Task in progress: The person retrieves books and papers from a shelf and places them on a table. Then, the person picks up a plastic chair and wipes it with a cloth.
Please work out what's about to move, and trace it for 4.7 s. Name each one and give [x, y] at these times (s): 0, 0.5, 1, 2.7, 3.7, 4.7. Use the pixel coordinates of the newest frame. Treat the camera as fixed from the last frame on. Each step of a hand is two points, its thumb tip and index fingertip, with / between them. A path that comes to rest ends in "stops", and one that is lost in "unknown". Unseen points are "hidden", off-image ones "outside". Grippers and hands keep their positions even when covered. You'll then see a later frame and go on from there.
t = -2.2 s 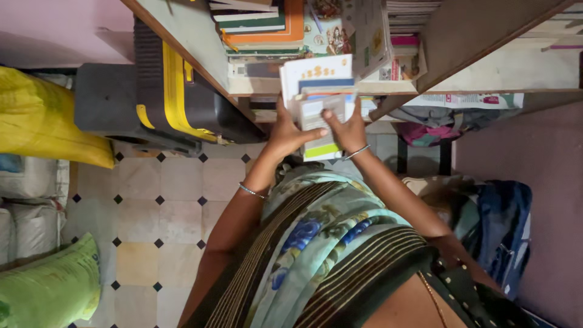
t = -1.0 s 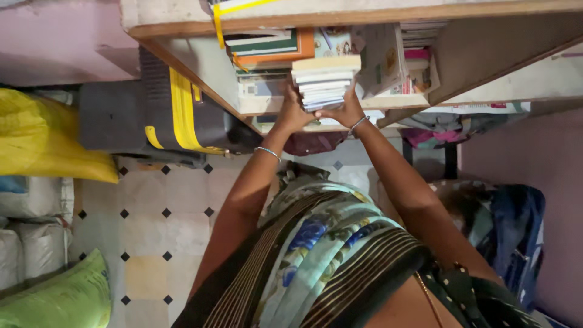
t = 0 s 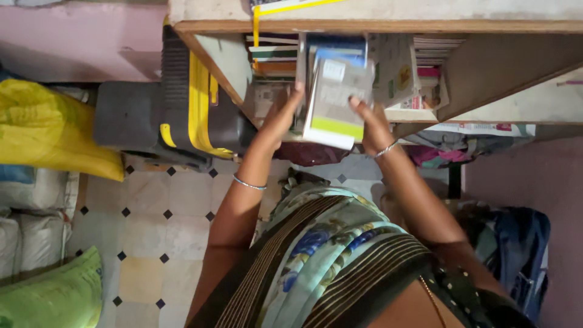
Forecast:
stack of white, yellow and black books: [291, 4] [291, 4] [291, 4] outside [293, 35] [192, 284]
left hand: [299, 88]/[302, 83] [296, 100]/[304, 97] [292, 44]/[247, 31] outside [204, 10]/[233, 5] [226, 311]/[201, 282]
right hand: [353, 102]/[348, 93] [356, 107]/[345, 92] outside unknown

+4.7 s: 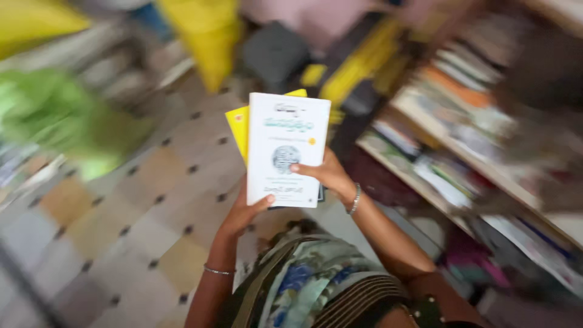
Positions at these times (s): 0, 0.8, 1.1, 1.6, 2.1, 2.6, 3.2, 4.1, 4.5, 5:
stack of white, yellow and black books: [285, 150] outside outside outside outside outside outside outside outside outside
left hand: [273, 198]/[265, 168] outside outside outside outside outside outside outside outside outside
right hand: [292, 167]/[293, 144] outside outside outside outside outside outside outside outside outside

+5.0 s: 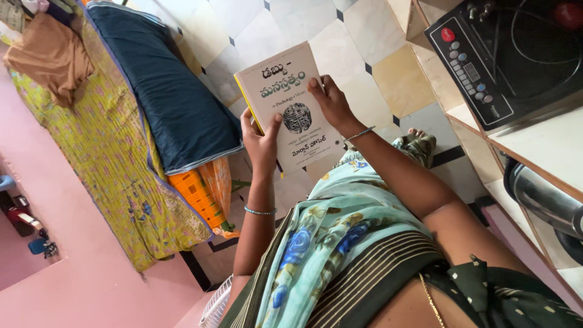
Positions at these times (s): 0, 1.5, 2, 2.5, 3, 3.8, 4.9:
stack of white, yellow and black books: [290, 108] [261, 79] [153, 18] outside outside outside outside
left hand: [278, 116]/[259, 106] [268, 102]/[234, 92] [163, 33]/[142, 29] outside outside outside outside
right hand: [311, 80]/[313, 89] [278, 60]/[286, 49] [156, 3]/outside outside outside outside outside

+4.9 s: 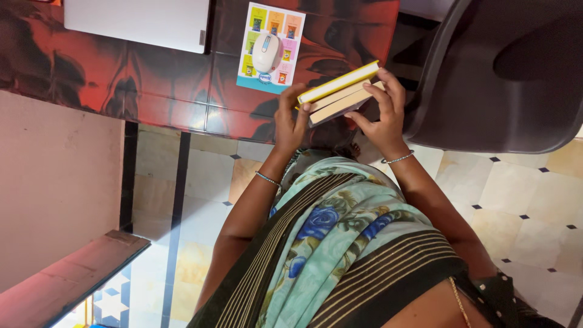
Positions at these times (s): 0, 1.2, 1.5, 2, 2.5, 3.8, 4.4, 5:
stack of white, yellow and black books: [340, 94] [344, 99] [344, 100] [332, 89] [344, 82] [353, 77] outside outside
left hand: [306, 102]/[298, 86] [334, 133]/[320, 110] [326, 123]/[314, 107] [322, 117]/[302, 91] [338, 111]/[317, 85] [330, 95]/[321, 71] outside [327, 43]/[301, 4]
right hand: [347, 112]/[367, 85] [368, 117]/[366, 94] [431, 56]/[443, 49] [372, 86]/[375, 73] [357, 88]/[381, 36] [350, 89]/[358, 67] outside outside

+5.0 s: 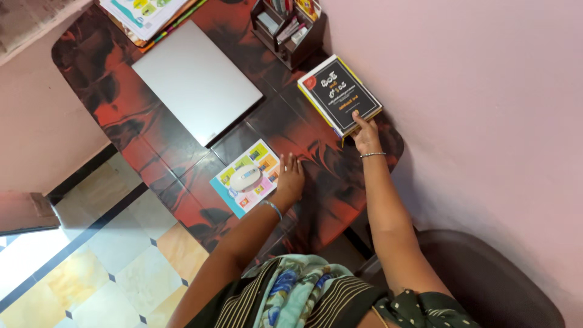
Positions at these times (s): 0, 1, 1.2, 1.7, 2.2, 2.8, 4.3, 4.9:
left hand: [300, 197]/[298, 160] [297, 198]/[299, 162] [300, 189]/[300, 160] [300, 195]/[303, 160] [295, 222]/[300, 203] [260, 237]/[267, 222] outside outside
right hand: [355, 113]/[358, 106] [339, 119]/[336, 100] [340, 116]/[339, 97] [312, 176]/[324, 158] [296, 224]/[302, 208] [252, 287]/[258, 272] outside outside

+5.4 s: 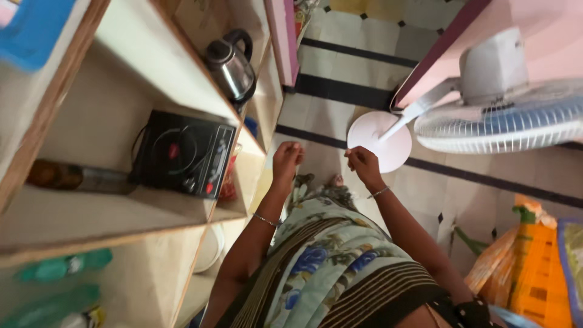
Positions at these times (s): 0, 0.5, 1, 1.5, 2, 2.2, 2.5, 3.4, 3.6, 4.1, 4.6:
left hand: [296, 143]/[298, 145] [328, 33]/[329, 38] outside outside outside outside outside outside outside outside outside
right hand: [349, 150]/[348, 156] [350, 23]/[348, 31] outside outside outside outside outside outside outside outside outside

